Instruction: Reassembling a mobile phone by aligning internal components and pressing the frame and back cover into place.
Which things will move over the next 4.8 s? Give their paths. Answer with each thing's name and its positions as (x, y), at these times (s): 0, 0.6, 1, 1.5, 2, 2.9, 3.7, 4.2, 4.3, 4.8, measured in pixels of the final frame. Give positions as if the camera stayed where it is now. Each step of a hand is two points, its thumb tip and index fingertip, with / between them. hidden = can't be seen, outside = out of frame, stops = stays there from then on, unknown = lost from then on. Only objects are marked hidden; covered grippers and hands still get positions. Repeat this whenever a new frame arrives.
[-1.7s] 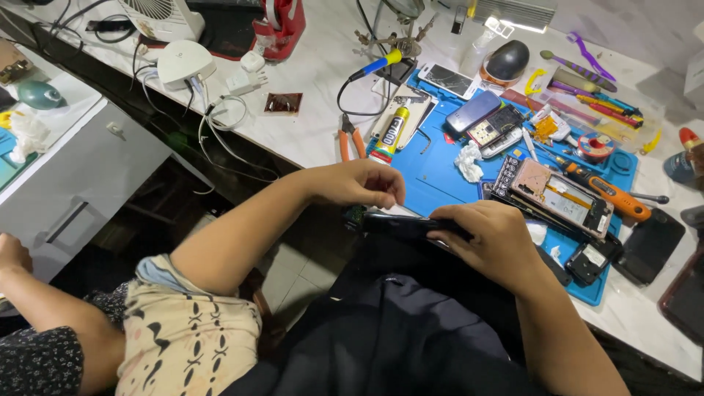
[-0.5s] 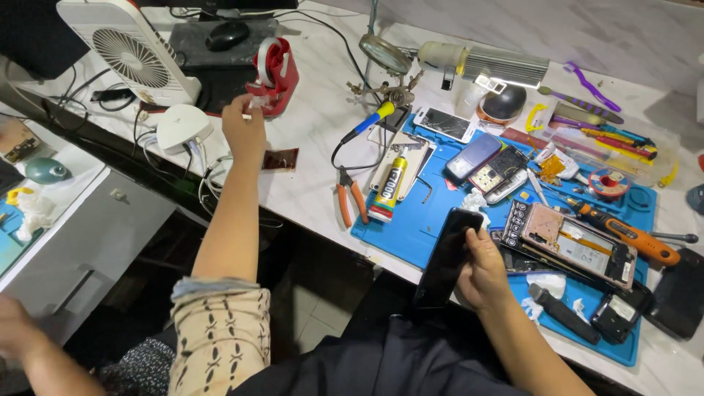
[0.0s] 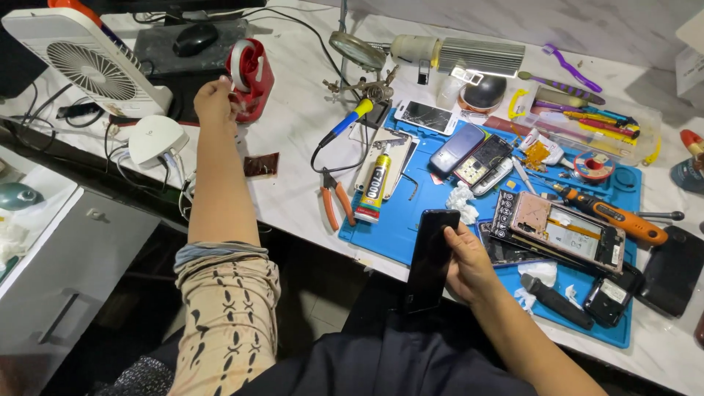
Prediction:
black smartphone: (431, 261) (426, 260) (438, 250) (446, 254) (449, 258) (442, 278) (440, 264) stops
clear tape strip: hidden (225, 105) (289, 147) (415, 232) (423, 235) hidden hidden hidden hidden hidden
left hand: (224, 80)/(228, 87) (223, 103)/(222, 108) (396, 223)/(392, 223) (422, 237)/(417, 237) (421, 234)/(416, 238) (426, 274)/(419, 257) (229, 85)/(234, 87) (225, 91)/(228, 89) (225, 91)/(228, 95) (219, 94)/(224, 103)
right hand: (447, 229)/(439, 222) (443, 230)/(437, 224) (458, 221)/(454, 214) (462, 226)/(459, 223) (460, 230)/(459, 228) (445, 250)/(437, 242) (447, 230)/(435, 220) stops

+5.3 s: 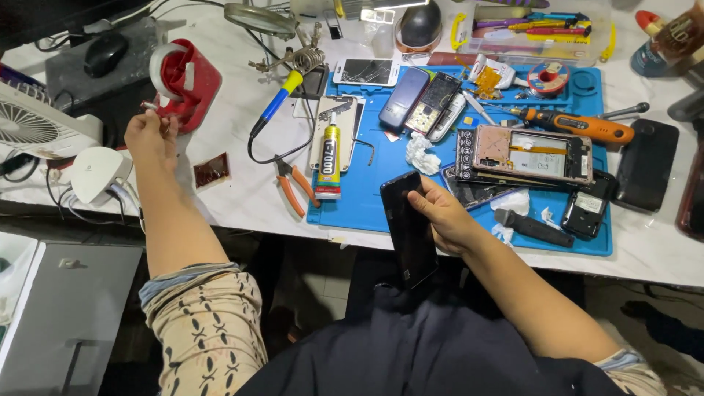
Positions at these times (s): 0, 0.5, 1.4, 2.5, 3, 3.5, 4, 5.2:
black smartphone: (408, 230) (399, 222) (402, 234) (428, 221) (401, 239) (398, 251) (413, 241) (424, 233)
clear tape strip: (150, 107) hidden hidden (408, 208) hidden hidden hidden hidden
left hand: (149, 112)/(156, 119) (222, 139)/(228, 148) (378, 209)/(372, 205) (413, 214)/(384, 162) (399, 243)/(396, 230) (403, 254)/(404, 241) (422, 247)/(417, 236) (430, 239)/(421, 235)
right hand: (410, 194)/(396, 186) (401, 191)/(397, 176) (400, 212)/(394, 197) (426, 229)/(434, 214) (400, 252)/(416, 199) (398, 253)/(401, 242) (429, 223)/(428, 227) (435, 210)/(453, 168)

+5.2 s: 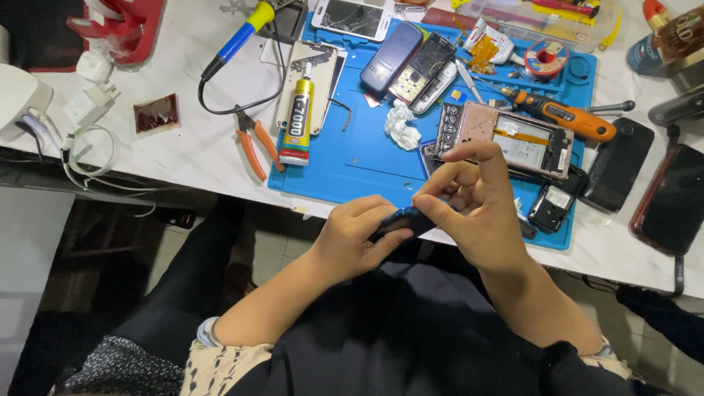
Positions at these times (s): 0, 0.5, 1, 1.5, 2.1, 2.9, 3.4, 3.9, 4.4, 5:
black smartphone: (405, 221) (410, 260) (387, 238) (414, 172) (405, 176) (400, 182) (401, 194) (404, 189) (398, 175) (408, 186)
clear tape strip: hidden hidden hidden hidden hidden (91, 32) (198, 88) (372, 180) (409, 195) (431, 205)
left hand: (410, 228)/(400, 222) (393, 253)/(388, 248) (392, 245)/(383, 233) (326, 185)/(302, 124) (78, 9)/(76, 25) (96, 49)/(94, 63) (178, 75)/(169, 64) (374, 186)/(370, 183) (408, 200)/(405, 196) (411, 206)/(426, 198)
right hand: (420, 198)/(447, 155) (408, 236)/(419, 211) (395, 241)/(394, 230) (417, 194)/(418, 161) (411, 191)/(410, 159) (407, 195)/(404, 168) (410, 210)/(414, 192) (416, 203)/(423, 202) (407, 199)/(415, 189) (437, 204)/(443, 207)

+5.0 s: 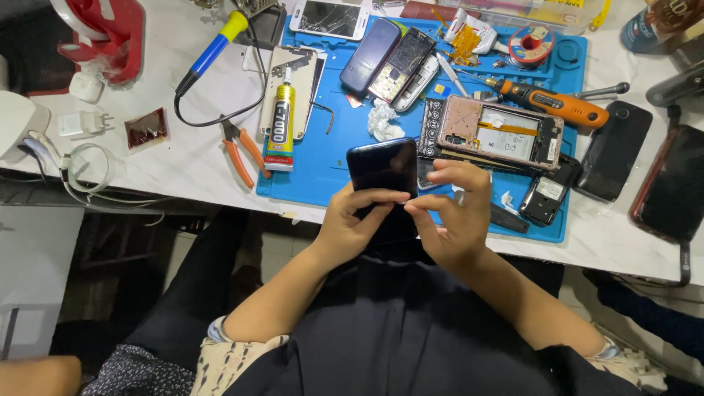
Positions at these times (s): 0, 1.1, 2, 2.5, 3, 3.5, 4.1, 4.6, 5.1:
black smartphone: (384, 185) (386, 209) (372, 213) (396, 177) (406, 172) (402, 172) (407, 171) (404, 190) (401, 207)
clear tape strip: hidden hidden hidden hidden hidden (74, 48) (93, 62) (278, 145) (365, 218)
left hand: (390, 205)/(402, 196) (394, 214)/(401, 195) (370, 224)/(381, 208) (177, 124)/(167, 102) (75, 40)/(81, 52) (71, 55)/(78, 60) (80, 70)/(85, 72) (288, 132)/(280, 138) (365, 218)/(362, 221)
right hand: (410, 202)/(417, 205) (428, 179)/(433, 185) (400, 206)/(398, 178) (384, 198)/(394, 171) (415, 182)/(411, 150) (418, 180)/(403, 158) (417, 184)/(404, 168) (414, 187)/(412, 169) (413, 199)/(410, 189)

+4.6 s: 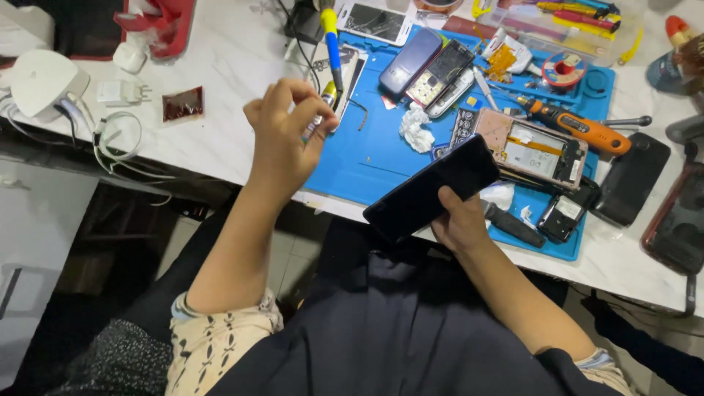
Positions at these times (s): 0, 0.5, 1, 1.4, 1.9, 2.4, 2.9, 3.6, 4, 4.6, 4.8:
black smartphone: (431, 189) (435, 201) (437, 196) (435, 198) (431, 201) (424, 204) (425, 212) (428, 201) (416, 195) (420, 201) (414, 202)
clear tape strip: (328, 125) (404, 204) (412, 192) hidden hidden hidden hidden hidden hidden hidden hidden
left hand: (339, 114)/(330, 119) (404, 204)/(401, 206) (413, 196)/(412, 192) (414, 210)/(432, 156) (419, 197)/(447, 138) (412, 197)/(431, 144) (417, 198)/(430, 169) (405, 153)/(412, 151) (407, 167)/(409, 158) (402, 178)/(402, 148) (403, 178)/(402, 168)
right hand: (441, 187)/(442, 169) (442, 196)/(443, 186) (440, 199)/(441, 183) (436, 196)/(438, 182) (434, 198)/(433, 185) (427, 204)/(431, 180) (432, 209)/(428, 189) (438, 187)/(429, 182) (422, 195)/(415, 191) (426, 199)/(419, 192) (419, 200)/(413, 191)

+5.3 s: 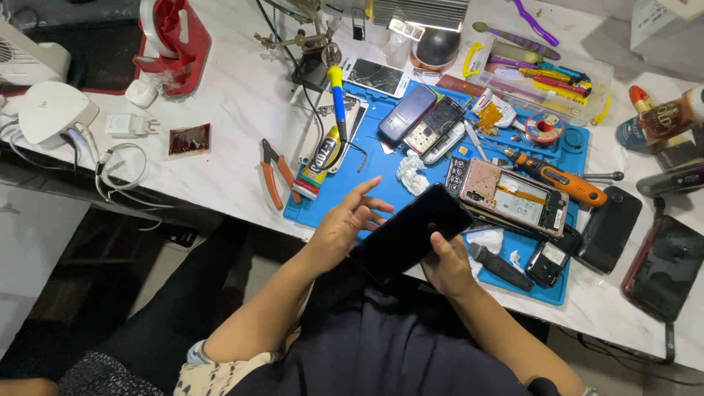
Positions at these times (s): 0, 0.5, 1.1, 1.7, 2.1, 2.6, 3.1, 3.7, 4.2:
black smartphone: (410, 233) (423, 218) (392, 212) (390, 239) (394, 251) (389, 240) (383, 240) (393, 237) (391, 232)
left hand: (367, 208)/(380, 180) (373, 231)/(372, 199) (327, 203)/(345, 188) (349, 211)/(338, 184) (360, 219)/(353, 194) (341, 206)/(342, 191) (338, 206)/(338, 193) (342, 208)/(336, 197) (340, 209)/(331, 198)
right hand: (433, 235)/(419, 218) (455, 223)/(424, 210) (430, 234)/(433, 219) (401, 255)/(420, 256) (411, 265)/(438, 276) (409, 253)/(437, 255) (409, 251)/(416, 258) (409, 257)/(426, 251) (407, 248)/(414, 241)

